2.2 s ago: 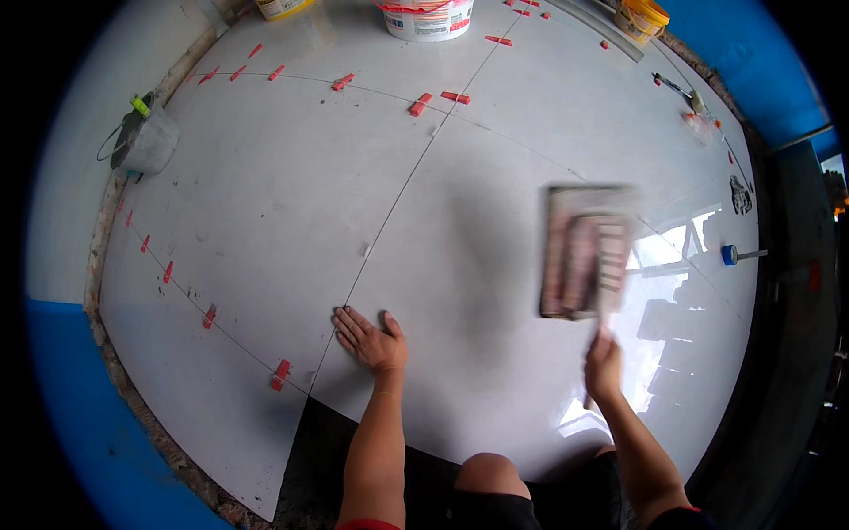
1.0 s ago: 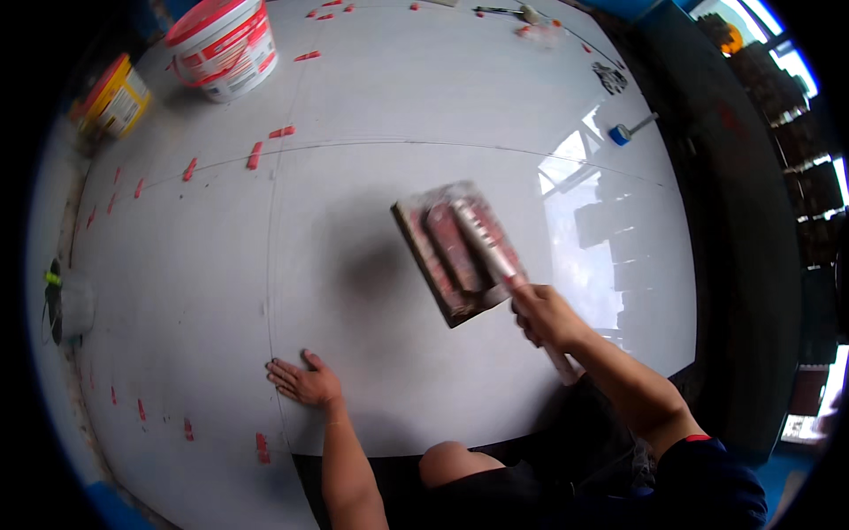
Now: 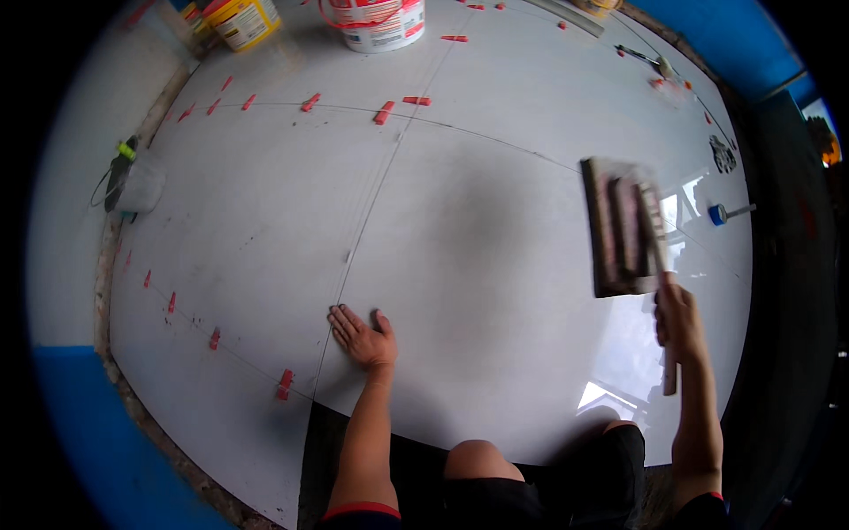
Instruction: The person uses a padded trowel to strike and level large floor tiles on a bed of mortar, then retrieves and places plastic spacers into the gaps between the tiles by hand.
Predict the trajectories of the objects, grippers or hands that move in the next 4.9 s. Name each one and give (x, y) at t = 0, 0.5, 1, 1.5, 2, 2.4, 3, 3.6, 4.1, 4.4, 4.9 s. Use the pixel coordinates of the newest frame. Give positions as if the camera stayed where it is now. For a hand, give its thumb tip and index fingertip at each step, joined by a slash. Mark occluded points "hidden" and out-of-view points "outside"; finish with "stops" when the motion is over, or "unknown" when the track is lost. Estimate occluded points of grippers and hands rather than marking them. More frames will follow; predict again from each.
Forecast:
red padded trowel with white handle: (624, 228) (477, 252) (513, 348) (549, 377) (480, 359) (484, 372) (490, 293) (507, 345) (455, 310) (452, 315) (639, 289)
left hand: (377, 313)/(340, 306) (380, 310)/(342, 305) (389, 304)/(347, 294) (399, 392)/(368, 382) (391, 383)/(359, 370) (391, 371)/(355, 359) (396, 368)/(356, 356) (378, 336)/(336, 325) (374, 339)/(337, 325) (372, 339)/(334, 324) (384, 309)/(342, 299)
right hand: (672, 275)/(662, 307) (505, 277)/(520, 291) (538, 396)/(538, 417) (619, 438)/(606, 452) (519, 383)/(537, 399) (577, 444)/(580, 435) (533, 307)/(555, 326) (559, 367)/(565, 388) (491, 334)/(515, 341) (491, 342)/(509, 354) (686, 324)/(679, 352)

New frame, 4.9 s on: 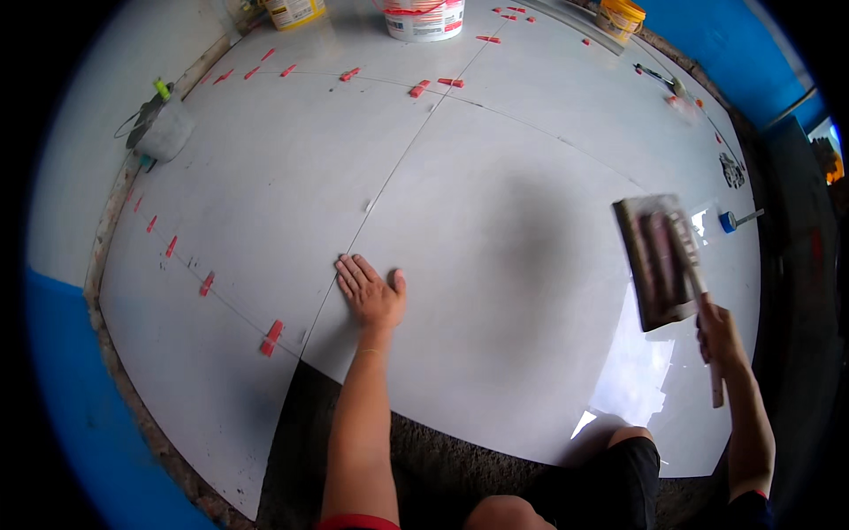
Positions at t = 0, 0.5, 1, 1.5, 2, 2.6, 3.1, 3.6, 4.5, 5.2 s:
red padded trowel with white handle: (659, 261) (537, 202) (648, 339) (698, 400) (671, 333) (758, 411) (740, 400) (737, 428) (738, 325) (773, 360)
right hand: (708, 294)/(702, 328) (566, 222)/(572, 256) (672, 365)/(660, 394) (685, 427)/(664, 438) (673, 358)/(653, 375) (760, 426)/(746, 421) (745, 423)/(730, 422) (740, 449)/(728, 448) (744, 349)/(733, 360) (768, 356)/(750, 368)

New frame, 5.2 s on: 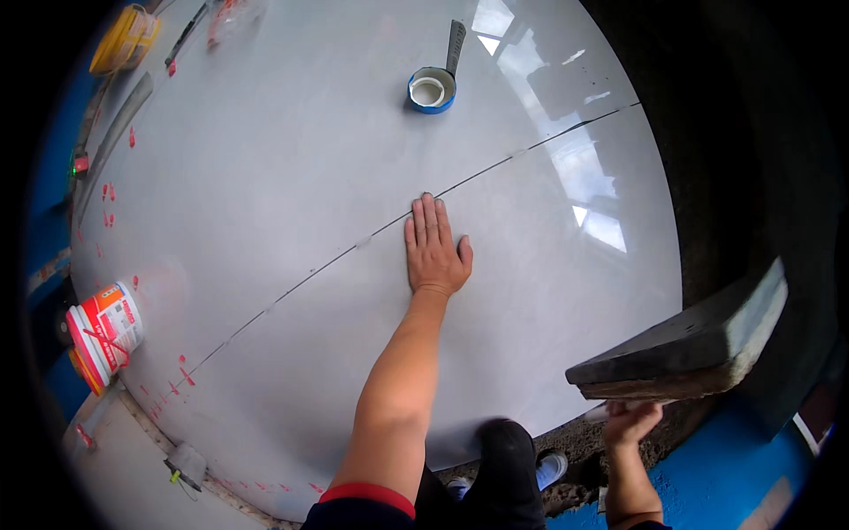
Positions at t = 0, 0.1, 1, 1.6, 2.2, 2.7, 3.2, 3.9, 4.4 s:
red padded trowel with white handle: (683, 351) (584, 278) (685, 484) (678, 437) (644, 407) (664, 404) (627, 404) (569, 314) (682, 295)
right hand: (642, 388)/(617, 385) (587, 329)/(583, 345) (648, 511)/(634, 502) (633, 461)/(614, 453) (611, 446)/(591, 440) (617, 447)/(594, 441) (603, 461)/(582, 443) (576, 354)/(563, 371) (666, 344)/(643, 357)

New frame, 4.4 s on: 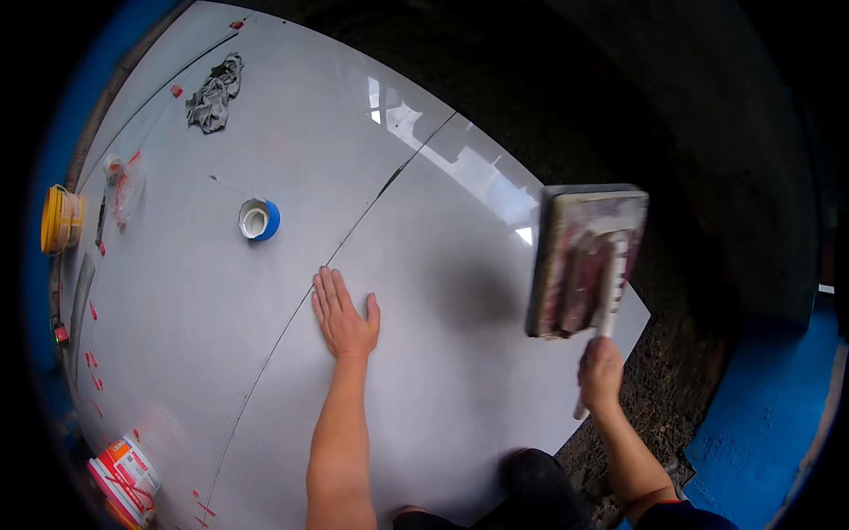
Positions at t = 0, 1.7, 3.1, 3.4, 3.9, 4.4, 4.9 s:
red padded trowel with white handle: (586, 262) (471, 285) (501, 215) (485, 242) (482, 321) (482, 321) (497, 322)
right hand: (596, 325)/(582, 351) (469, 113)/(462, 117) (552, 264)/(550, 303) (521, 289)/(528, 325) (467, 172)/(469, 139) (457, 151)/(460, 119) (535, 389)/(538, 396)

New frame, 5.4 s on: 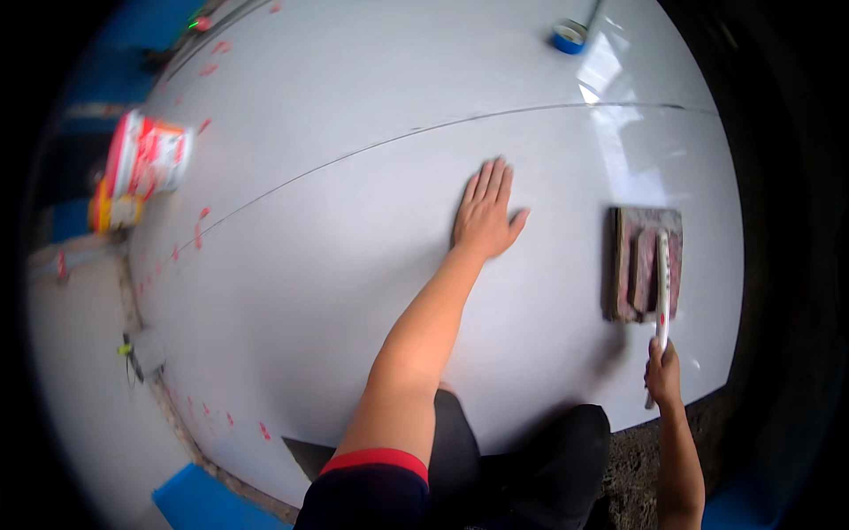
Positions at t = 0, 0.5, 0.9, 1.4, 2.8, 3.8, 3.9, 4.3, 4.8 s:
red padded trowel with white handle: (647, 265) (586, 265) (430, 254) (453, 266) (310, 303) stops
blue tape roll with steel ruler attached: (569, 37) (569, 37) (569, 37) (569, 37) (569, 37) (569, 37) (561, 19) (684, 121) (739, 330)
left hand: (520, 211)/(501, 169) (364, 333)/(335, 345) (375, 329)/(344, 337) (275, 337)/(262, 357) (283, 359)/(264, 359) (473, 197)/(432, 179) (472, 200)/(431, 181) (462, 198)/(427, 178) (481, 224)/(441, 207)
right hand: (656, 340)/(652, 354) (640, 340)/(650, 352) (495, 282)/(531, 290) (526, 295)/(558, 320) (355, 311)/(388, 319) (575, 48)/(587, 37) (565, 37)/(579, 26) (679, 143)/(686, 140) (728, 338)/(734, 339)

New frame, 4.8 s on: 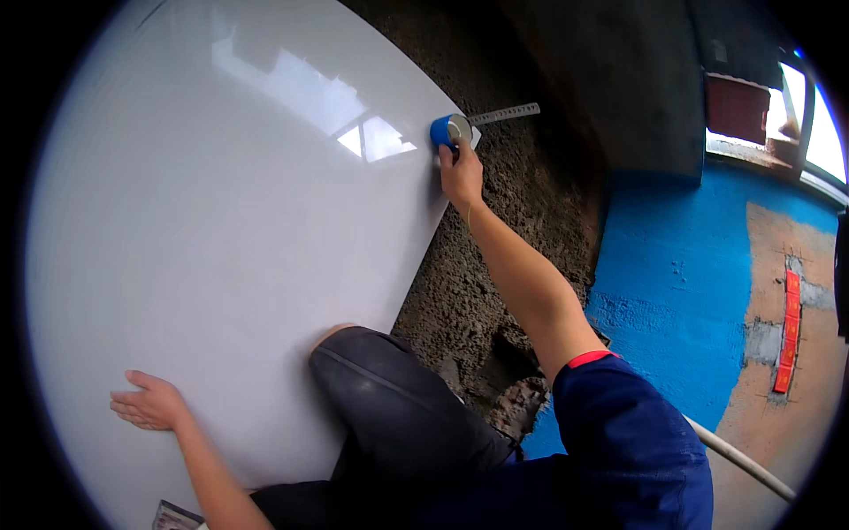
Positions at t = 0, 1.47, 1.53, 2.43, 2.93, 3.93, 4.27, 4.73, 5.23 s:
red padded trowel with white handle: (176, 518) (176, 518) (176, 518) (176, 518) (176, 518) (176, 518) (176, 518) (149, 475) (150, 450)
blue tape roll with steel ruler attached: (451, 132) (411, 115) stops
left hand: (127, 370)/(107, 395) (113, 144)/(78, 149) (104, 123)/(68, 143) (105, 133)/(69, 144) (114, 122)/(74, 141) (132, 110)/(101, 108) (153, 446)/(138, 462) (150, 421)/(155, 426) (203, 389)/(220, 393)
right hand: (445, 149)/(457, 141) (229, 65)/(255, 24) (221, 44)/(248, 8) outside outside (226, 276)/(213, 257) (290, 306)/(276, 277) (447, 351)/(431, 311) (419, 464)/(390, 428)

